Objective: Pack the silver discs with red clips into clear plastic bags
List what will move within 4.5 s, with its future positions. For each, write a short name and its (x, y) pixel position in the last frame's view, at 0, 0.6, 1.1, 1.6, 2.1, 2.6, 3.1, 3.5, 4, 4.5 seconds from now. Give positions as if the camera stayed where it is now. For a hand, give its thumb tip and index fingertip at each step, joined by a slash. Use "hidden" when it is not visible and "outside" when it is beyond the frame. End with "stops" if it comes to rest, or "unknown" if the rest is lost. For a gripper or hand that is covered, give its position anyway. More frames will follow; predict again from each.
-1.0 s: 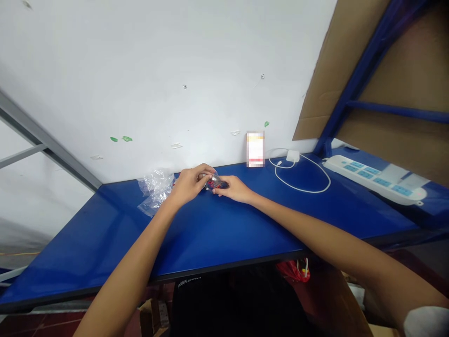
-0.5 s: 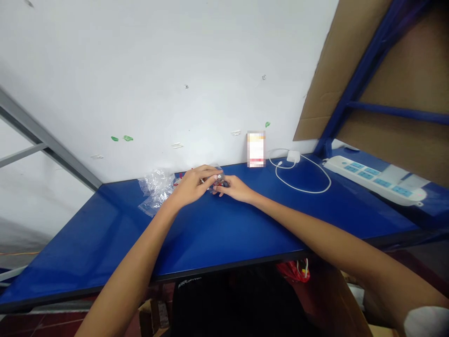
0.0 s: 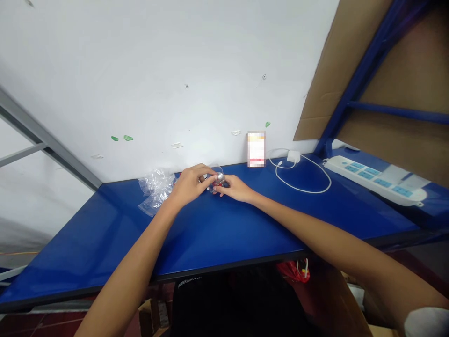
silver disc with red clip: hidden hidden hidden hidden hidden (195, 179) (192, 161) (213, 172) (214, 176) (215, 178)
left hand: (216, 176)/(219, 178) (214, 174)/(218, 166) (212, 170)/(212, 171) (203, 165)/(206, 170) (200, 189)/(207, 185) (198, 182)/(200, 184) (189, 159)/(191, 162) (211, 169)/(212, 170) (211, 172)/(217, 171) (214, 172)/(219, 175)

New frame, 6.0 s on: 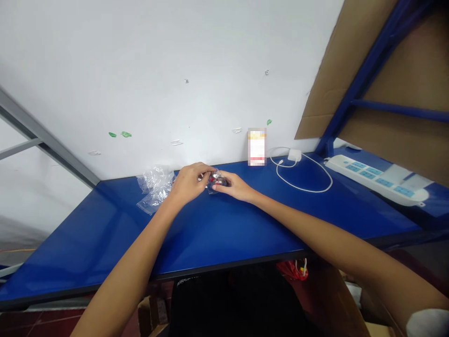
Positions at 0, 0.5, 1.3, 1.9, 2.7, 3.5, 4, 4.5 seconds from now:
silver disc with red clip: hidden hidden hidden hidden (190, 179) (190, 162) (213, 170) (214, 174)
left hand: (208, 173)/(217, 172) (206, 170)/(215, 171) (205, 172)/(218, 172) (205, 170)/(212, 172) (188, 184)/(196, 176) (188, 162)/(191, 161) (206, 169)/(210, 167) (209, 171)/(215, 172)
right hand: (213, 187)/(208, 178) (220, 171)/(212, 176) (220, 170)/(211, 172) (212, 191)/(207, 175) stops

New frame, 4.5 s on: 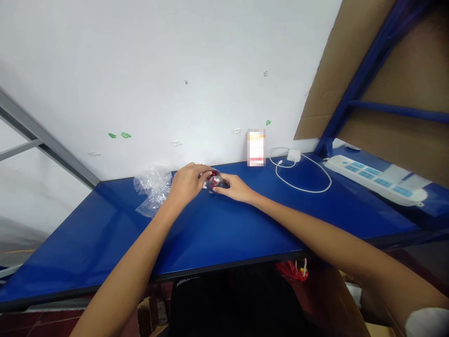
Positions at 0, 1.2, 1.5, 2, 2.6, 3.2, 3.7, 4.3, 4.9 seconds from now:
left hand: (209, 172)/(214, 172) (212, 176)/(216, 176) (206, 166)/(208, 166) (203, 172)/(207, 169) (209, 176)/(213, 173) (205, 170)/(211, 166) (211, 175)/(214, 172) (214, 179)/(224, 179) (212, 178)/(219, 178)

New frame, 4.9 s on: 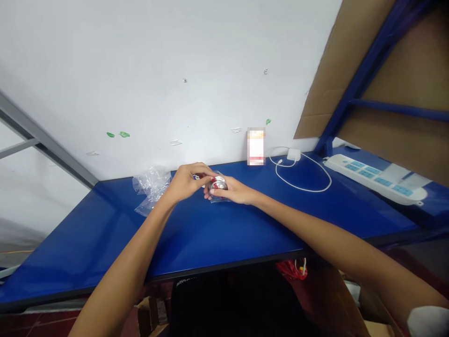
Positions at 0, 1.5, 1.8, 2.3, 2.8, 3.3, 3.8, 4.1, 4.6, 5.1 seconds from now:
clear plastic bag with discs: (218, 186) (216, 180) (216, 180) (215, 181) (215, 181) (215, 181) (222, 178) (222, 176) (220, 177) (220, 169)
silver disc with red clip: hidden hidden hidden (194, 180) (191, 180) (192, 175) (208, 178) hidden hidden hidden
left hand: (211, 178)/(218, 177) (203, 166)/(206, 166) (194, 173)/(196, 170) (197, 182)/(199, 181) (191, 185)/(195, 182) (195, 176)/(196, 173) (211, 173)/(212, 170) (212, 178)/(210, 177) (212, 178)/(216, 178) (212, 175)/(217, 174)
right hand: (209, 193)/(207, 189) (212, 193)/(207, 180) (211, 194)/(207, 182) (211, 194)/(206, 183) (211, 194)/(207, 184) (211, 194)/(207, 183) (218, 186)/(213, 178) (219, 180)/(220, 166) (218, 176)/(217, 159) (222, 167)/(218, 151)

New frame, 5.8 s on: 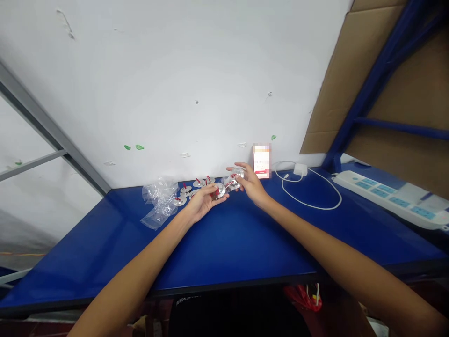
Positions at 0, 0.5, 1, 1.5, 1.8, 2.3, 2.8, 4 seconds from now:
silver disc with red clip: (220, 191) (213, 195) (217, 196) (218, 199) (219, 200) stops
left hand: (219, 188)/(220, 187) (214, 194)/(215, 189) (220, 198)/(225, 198) (215, 181)/(221, 186) (220, 185)/(228, 189) (210, 186)/(207, 180) (212, 192)/(212, 187) (218, 183)/(217, 183)
right hand: (233, 176)/(234, 165) (236, 178)/(238, 168) (238, 174)/(239, 165) (235, 172)/(235, 161) (231, 174)/(230, 163) (241, 168)/(245, 158) (233, 174)/(234, 164) (231, 177)/(226, 168)

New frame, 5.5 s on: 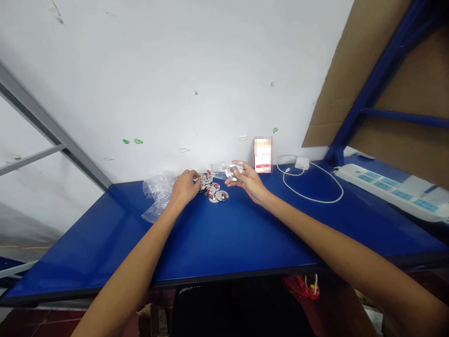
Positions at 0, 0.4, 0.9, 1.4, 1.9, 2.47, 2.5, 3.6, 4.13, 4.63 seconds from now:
clear plastic bag with discs: (228, 172) (226, 177) (221, 181) (222, 183) (225, 183) (225, 183) (226, 183) (227, 182) (223, 178) hidden
left hand: (201, 178)/(201, 178) (220, 177)/(219, 177) (218, 175)/(215, 174) (220, 176)/(221, 175) (215, 177)/(221, 176) (224, 176)/(219, 171) (225, 176)/(219, 171) (220, 171)/(238, 183) (226, 177)/(227, 180) unknown
right hand: (232, 170)/(232, 164) (228, 175)/(232, 172) (225, 177)/(224, 176) (226, 176)/(224, 174) (235, 171)/(230, 175) (227, 175)/(231, 167) (227, 175)/(232, 166) (233, 175)/(225, 176) (236, 172)/(229, 169) (248, 171)/(240, 166)

